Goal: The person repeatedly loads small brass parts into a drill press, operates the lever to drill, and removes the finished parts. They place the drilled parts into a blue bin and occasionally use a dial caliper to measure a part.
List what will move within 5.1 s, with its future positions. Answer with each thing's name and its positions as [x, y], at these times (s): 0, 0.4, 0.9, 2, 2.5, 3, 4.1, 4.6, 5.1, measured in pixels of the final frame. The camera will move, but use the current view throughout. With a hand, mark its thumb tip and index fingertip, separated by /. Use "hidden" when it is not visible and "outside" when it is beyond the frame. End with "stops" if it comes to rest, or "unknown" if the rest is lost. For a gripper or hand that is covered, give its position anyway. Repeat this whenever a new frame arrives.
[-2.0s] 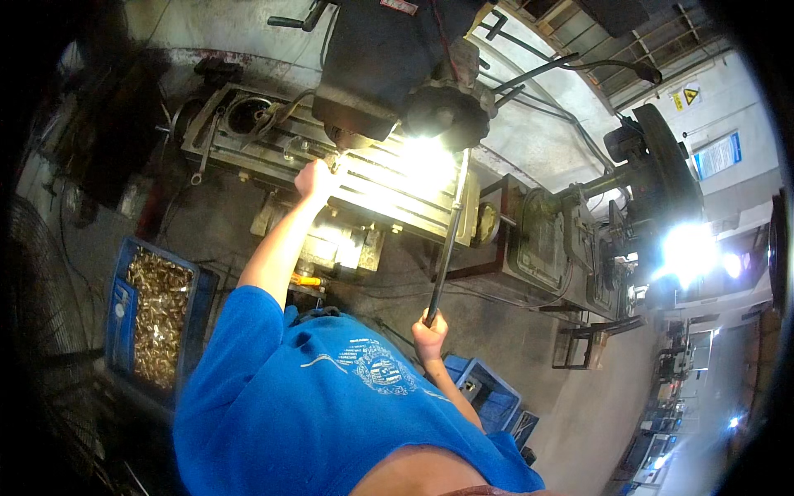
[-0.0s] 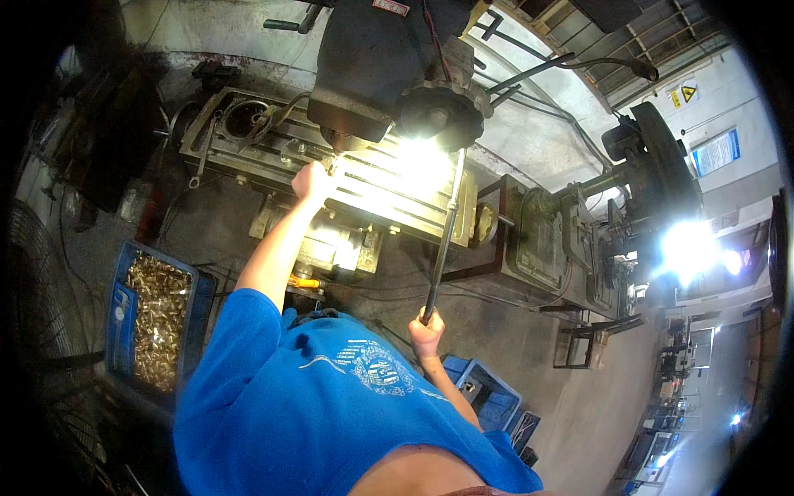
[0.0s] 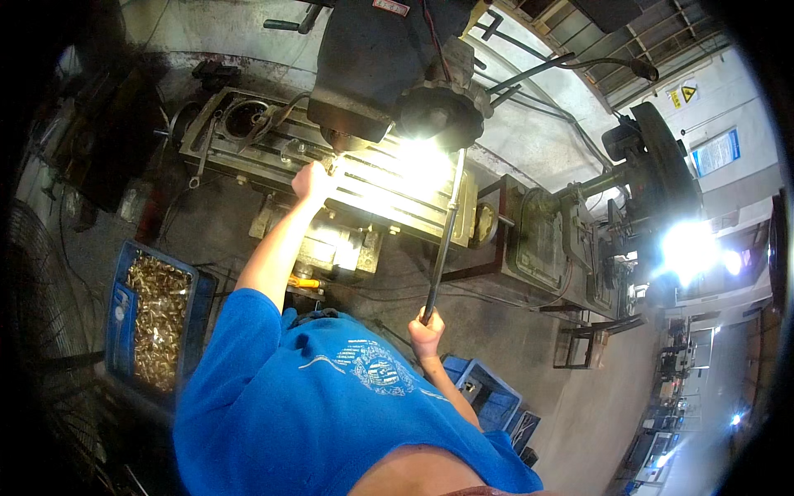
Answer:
long black drill press feed lever: [444, 241] [444, 240] [444, 240] [445, 238] [443, 236] [505, 258] hidden [575, 137] [575, 137]
small brass part: [335, 164] [335, 164] [334, 163] [336, 163] [335, 165] [334, 165] [404, 260] [454, 362] hidden
left hand: [345, 166]/[320, 179] [344, 167]/[320, 179] [345, 168]/[320, 177] [346, 166]/[321, 178] [347, 165]/[321, 179] [346, 169]/[322, 179] [395, 264]/[396, 258] [350, 282]/[350, 268] [295, 284]/[288, 274]
right hand: [415, 319]/[421, 321] [414, 319]/[421, 320] [414, 319]/[421, 318] [415, 317]/[421, 317] [412, 308]/[419, 310] [512, 394]/[488, 361] [423, 327]/[421, 307] [459, 370]/[459, 359] [464, 381]/[468, 371]

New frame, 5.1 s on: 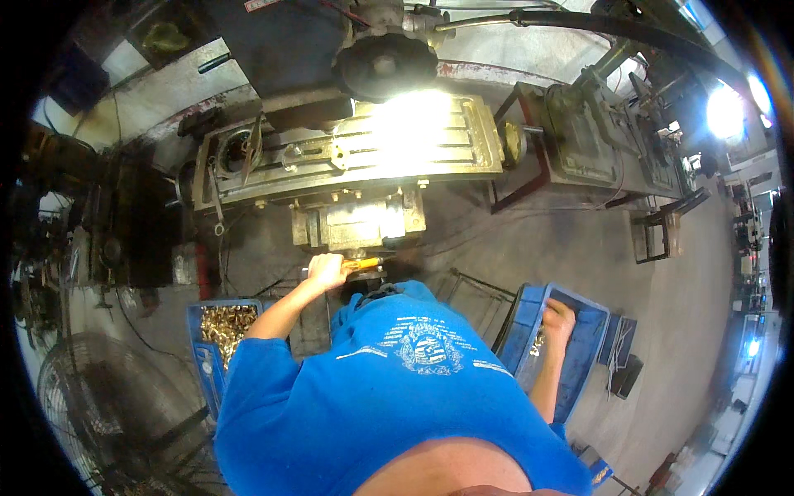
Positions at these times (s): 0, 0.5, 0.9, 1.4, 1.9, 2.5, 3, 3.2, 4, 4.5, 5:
orange-handled metal file: [350, 265] [400, 274] [388, 273] [358, 190] [358, 235] [337, 264] [337, 270] [345, 269] stops
small brass part: hidden hidden hidden hidden hidden hidden hidden hidden [269, 274] [359, 288] [369, 258]
left hand: [350, 272]/[342, 266] [400, 276]/[396, 262] [347, 234]/[354, 224] [337, 243]/[342, 235] [334, 239]/[339, 232] [256, 303]/[252, 295] [261, 325]/[254, 318] [260, 316]/[258, 316] [259, 276]/[262, 274] [350, 275]/[359, 257] [372, 265]/[365, 254]
right hand: [543, 311]/[545, 300] [432, 290]/[418, 272] [442, 285]/[441, 273] [394, 200]/[397, 193] [410, 245]/[410, 237] [371, 263]/[359, 256] [382, 272]/[372, 256] [410, 275]/[403, 263] [371, 280]/[351, 262] [383, 280]/[355, 280] [388, 267]/[364, 251]

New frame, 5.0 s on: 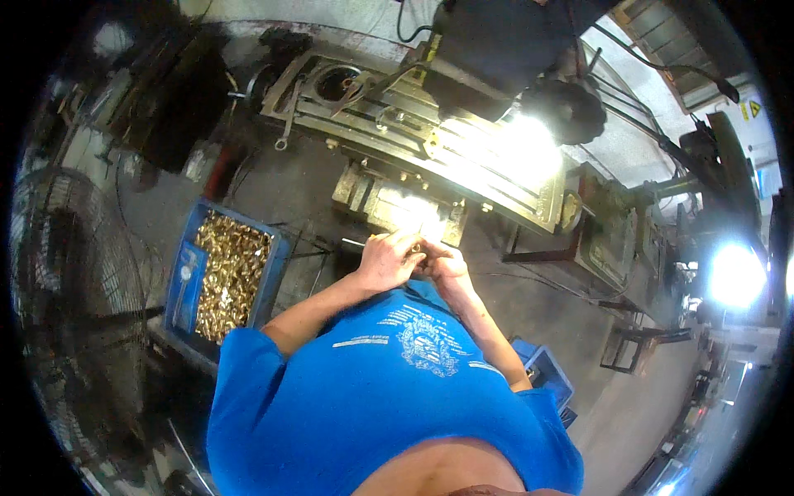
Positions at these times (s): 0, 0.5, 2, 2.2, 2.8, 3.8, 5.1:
long black drill press feed lever: [674, 150] [674, 150] [668, 209] [589, 238] [559, 241] [539, 231] [531, 219]
small brass part: [418, 248] [414, 168] [419, 138] [428, 141] [428, 141] [414, 140] [416, 137]
left hand: [420, 255]/[419, 243] [423, 173]/[418, 171] [447, 144]/[422, 152] [441, 147]/[418, 154] [438, 144]/[415, 151] [432, 144]/[407, 151] [428, 140]/[403, 147]
right hand: [432, 265]/[414, 239] [459, 272]/[456, 246] [660, 443]/[707, 385] [548, 380]/[561, 352] [514, 338]/[521, 333] [501, 324]/[505, 322] [497, 311]/[500, 311]

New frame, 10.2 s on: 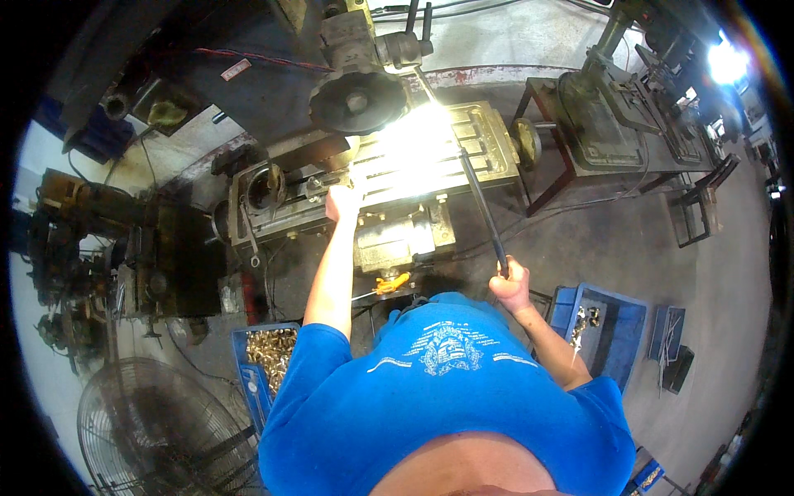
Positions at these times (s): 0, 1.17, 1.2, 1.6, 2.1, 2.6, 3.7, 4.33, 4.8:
right hand: [497, 276]/[501, 273] [497, 274]/[500, 271] [497, 274]/[500, 271] [496, 274]/[500, 271] [497, 273]/[500, 271] [496, 272]/[499, 270] [495, 270]/[498, 267] [521, 302]/[521, 291] [582, 314]/[554, 282]

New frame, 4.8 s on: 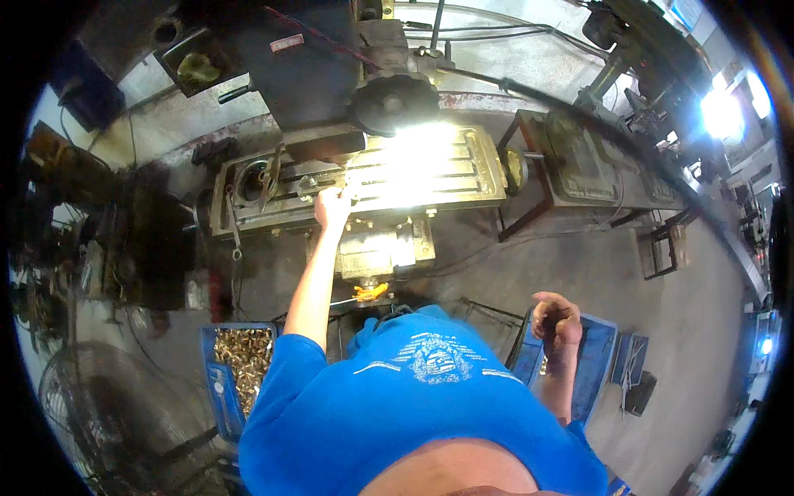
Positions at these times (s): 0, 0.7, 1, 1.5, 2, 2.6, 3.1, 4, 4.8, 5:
orange-handled metal file: [361, 296] [361, 296] [362, 296] [363, 295] [361, 295] [367, 282] [363, 297] [418, 289] [394, 218] [382, 248]
small brass part: [344, 187] [409, 215] [472, 274] [541, 356] hidden hidden hidden hidden hidden hidden
left hand: [355, 185]/[346, 197] [411, 217]/[407, 214] [465, 274]/[463, 270] [352, 292]/[349, 280] [356, 301]/[354, 290] [358, 284]/[347, 283] [347, 297]/[340, 291] [363, 276]/[367, 270] [348, 282]/[351, 279] [339, 268]/[345, 266]
right hand: [567, 324]/[539, 296] [482, 305]/[475, 290] [464, 285]/[459, 269] [540, 358]/[544, 360] [529, 322]/[535, 311] [426, 303]/[420, 291] [395, 301]/[394, 298] [437, 306]/[444, 299] [399, 223]/[400, 217] [405, 269]/[410, 263]

